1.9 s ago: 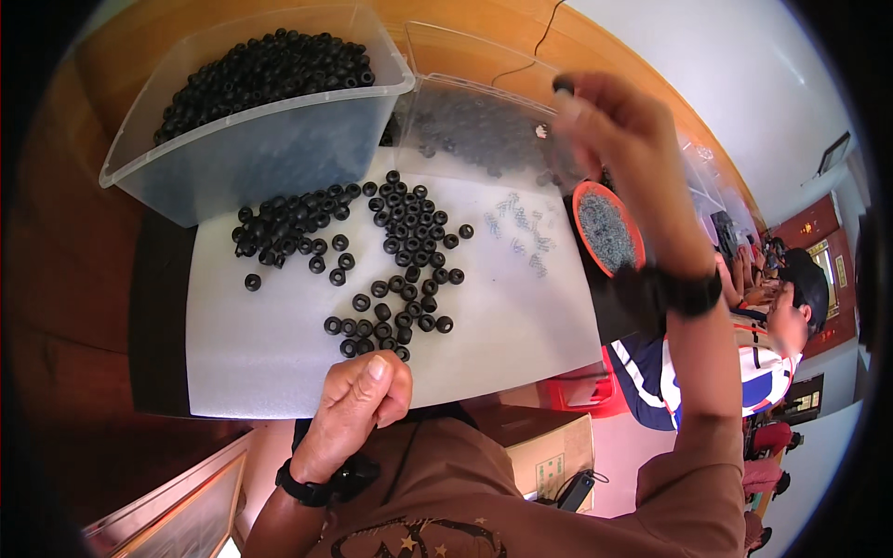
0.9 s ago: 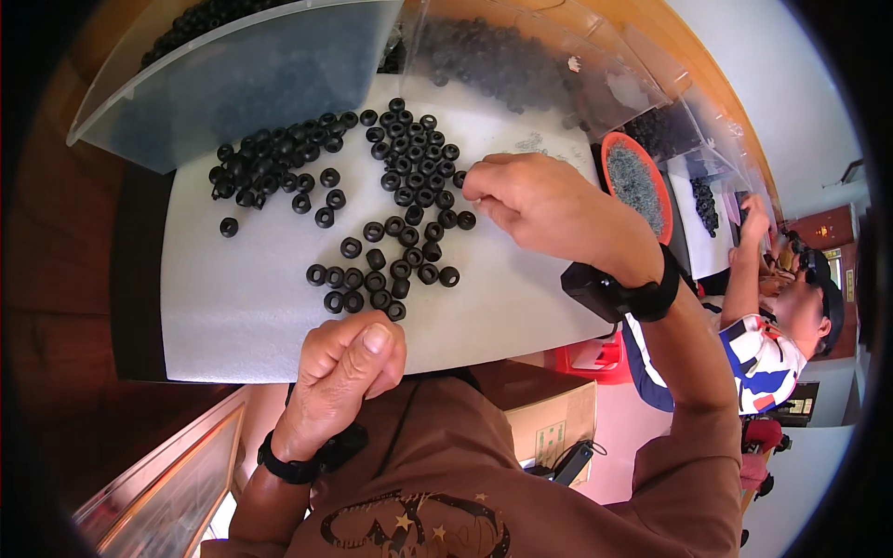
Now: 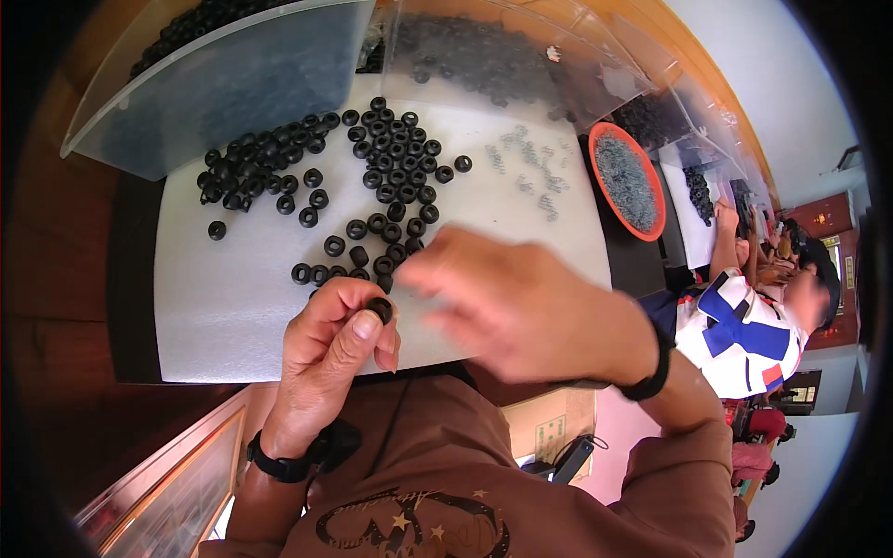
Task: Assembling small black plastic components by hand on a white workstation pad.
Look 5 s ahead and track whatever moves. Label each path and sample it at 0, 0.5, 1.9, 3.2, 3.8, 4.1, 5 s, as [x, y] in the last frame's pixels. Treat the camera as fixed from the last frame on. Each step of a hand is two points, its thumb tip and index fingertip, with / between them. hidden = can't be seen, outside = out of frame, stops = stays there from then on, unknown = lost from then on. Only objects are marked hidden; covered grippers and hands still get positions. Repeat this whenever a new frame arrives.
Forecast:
round black plastic bead: [378, 310] [384, 315] [409, 320] [402, 337] [404, 336] [403, 334] [383, 328]
small black plastic plunger: hidden hidden hidden hidden [375, 155] [374, 158] [398, 312]
left hand: [370, 314]/[385, 309] [377, 320]/[391, 315] [390, 328]/[404, 314] [371, 333]/[391, 342] [375, 332]/[393, 343] [373, 333]/[393, 340] [341, 317]/[380, 328]
right hand: [441, 299]/[422, 272] [531, 183]/[543, 174] [415, 309]/[408, 302] [408, 165]/[402, 158] [393, 150]/[385, 147] [388, 161]/[384, 158] [412, 325]/[385, 292]

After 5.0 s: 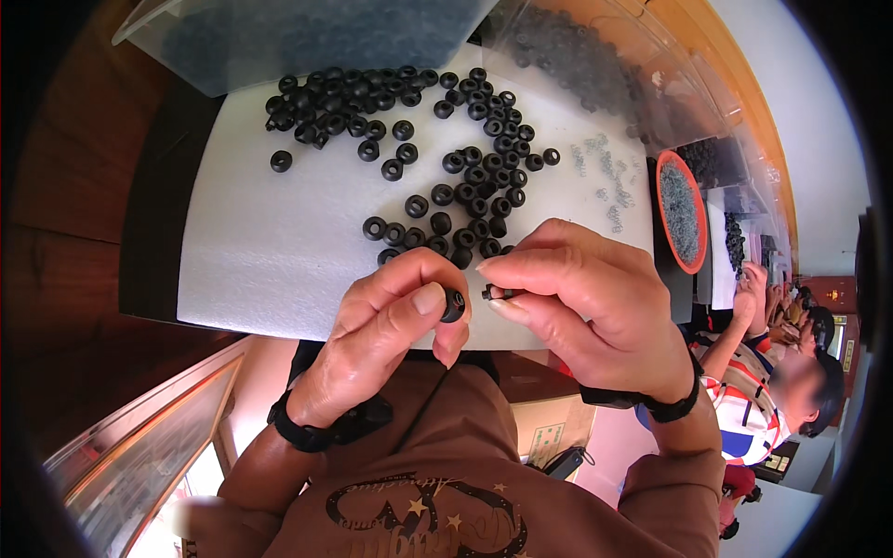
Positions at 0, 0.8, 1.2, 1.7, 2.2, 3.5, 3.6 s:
small black plastic plunger: [497, 293] [490, 322] [488, 319] [475, 318] [469, 322] hidden hidden
left hand: [432, 286]/[462, 305] [439, 294]/[467, 317] [430, 284]/[469, 315] [432, 276]/[466, 311] [428, 268]/[461, 323] stops
right hand: [505, 308]/[491, 269] [495, 335]/[493, 305] [493, 337]/[494, 307] [479, 337]/[483, 306] [470, 349]/[479, 311] [452, 363]/[444, 291] [453, 361]/[444, 291]

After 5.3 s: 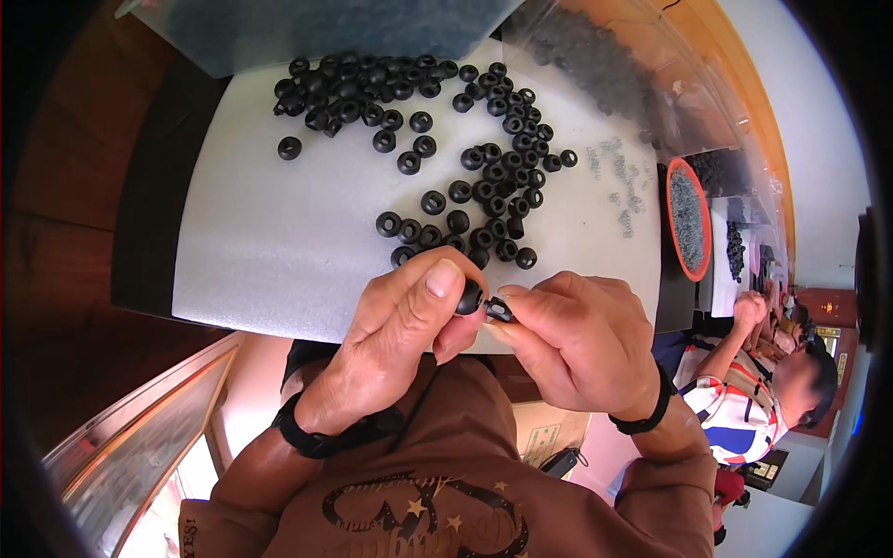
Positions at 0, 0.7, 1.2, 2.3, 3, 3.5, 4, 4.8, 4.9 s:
round black plastic bead: [469, 297] [483, 320] [486, 329] [477, 322] [468, 305] [573, 306] hidden hidden hidden
small black plastic plunger: [498, 310] [504, 326] [502, 337] hidden hidden hidden hidden hidden hidden
left hand: [444, 254]/[479, 310] [472, 290]/[486, 324] [487, 300]/[489, 334] [474, 274]/[486, 337] [453, 253]/[461, 335] [457, 274]/[453, 354] [477, 293]/[453, 353] [485, 300]/[455, 352] [484, 298]/[457, 351]
right hand: [490, 332]/[508, 295] [503, 347]/[532, 329] [514, 357]/[530, 332] [483, 358]/[444, 279] [459, 351]/[438, 264] [556, 332]/[578, 274] [733, 80]/[724, 62] [551, 214]/[549, 201] [549, 219]/[548, 203]

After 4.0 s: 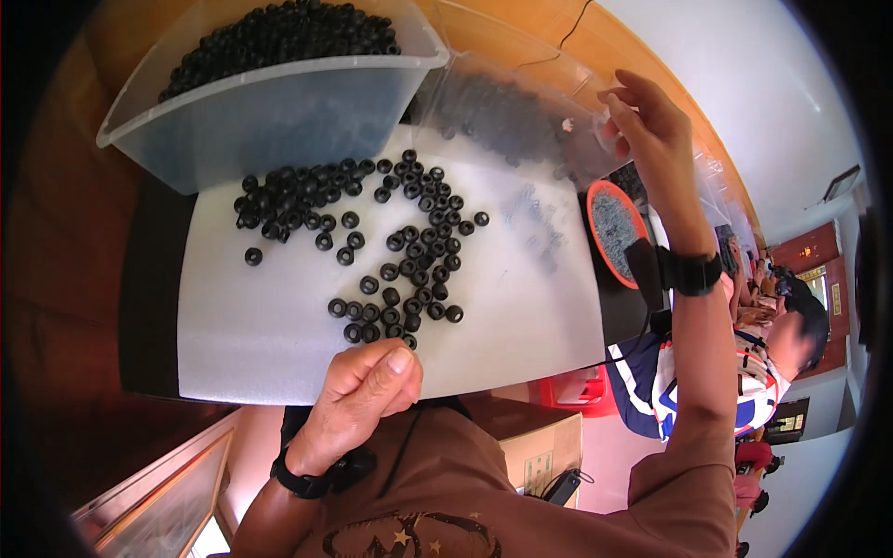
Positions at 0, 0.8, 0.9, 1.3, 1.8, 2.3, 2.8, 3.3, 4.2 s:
round black plastic bead: [452, 262] [452, 262] [453, 264] [431, 332] [422, 346] [417, 358] [419, 367] [417, 362] [405, 343]
left hand: [404, 350]/[401, 398] [410, 354]/[403, 398] [410, 353]/[404, 396] [414, 347]/[425, 345] [414, 355]/[424, 327] [409, 359]/[420, 350] [412, 369]/[420, 360] [407, 363]/[420, 355] [388, 340]/[415, 336]
right hand: [614, 101]/[607, 85] [473, 271]/[468, 261] [470, 276]/[466, 263] [447, 346]/[428, 316] [447, 357]/[415, 323] [470, 341]/[458, 317] [530, 232]/[528, 222] [528, 226]/[533, 219] [441, 352]/[441, 343]

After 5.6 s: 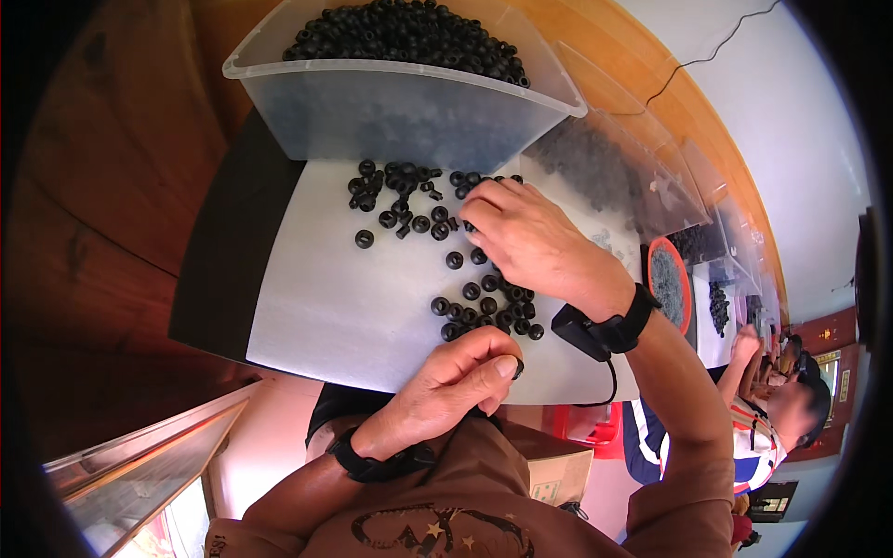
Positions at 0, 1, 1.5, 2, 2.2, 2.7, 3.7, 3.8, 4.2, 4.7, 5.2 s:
round black plastic bead: [516, 368] [514, 370] [510, 366] [504, 361] [499, 357] [501, 354] [504, 349] [506, 350] [507, 357] [507, 359] [510, 366]
small black plastic plunger: hidden hidden hidden [487, 230] [524, 298] [530, 361] [524, 362] [522, 360] [520, 365] [519, 369] [521, 375]
left hand: [510, 361]/[519, 369] [508, 363]/[515, 372] [504, 360]/[511, 367] [495, 349]/[509, 357] [487, 337]/[507, 353] [488, 330]/[508, 356] [491, 324]/[510, 350] [493, 325]/[510, 351] [495, 329]/[510, 358] [495, 334]/[510, 362] [500, 341]/[511, 368]
right hand: [486, 237]/[474, 226] [483, 232]/[472, 216] [479, 234]/[471, 225] [495, 244]/[484, 228] [533, 305]/[528, 287] [530, 375]/[537, 349] [525, 372]/[528, 351] [524, 371]/[529, 349] [523, 377]/[531, 354] [519, 382]/[532, 359] [522, 389]/[527, 365]

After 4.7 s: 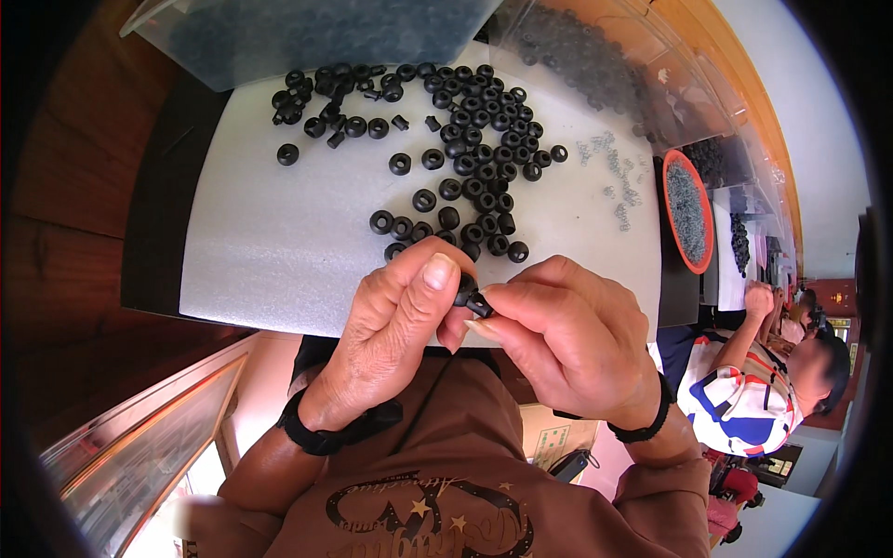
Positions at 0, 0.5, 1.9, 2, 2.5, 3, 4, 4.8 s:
round black plastic bead: [463, 290] [468, 300] [467, 303] [457, 291] [614, 225] hidden hidden hidden
round black plastic bead: [532, 172] [532, 172] [532, 172] [532, 172] [532, 172] [532, 172] [534, 204] [464, 281]
left hand: [438, 254]/[473, 293] [444, 262]/[475, 302] [454, 251]/[471, 314] [429, 255]/[463, 309] [437, 268]/[442, 337] [467, 282]/[451, 337] [473, 288]/[468, 317] [445, 251]/[472, 271]
right hand: [483, 323]/[492, 289] [488, 332]/[487, 298] [467, 323]/[436, 265] [467, 326]/[436, 262] [602, 257]/[606, 200] [702, 61]/[697, 41] [539, 227]/[547, 205] [503, 314]/[488, 279]

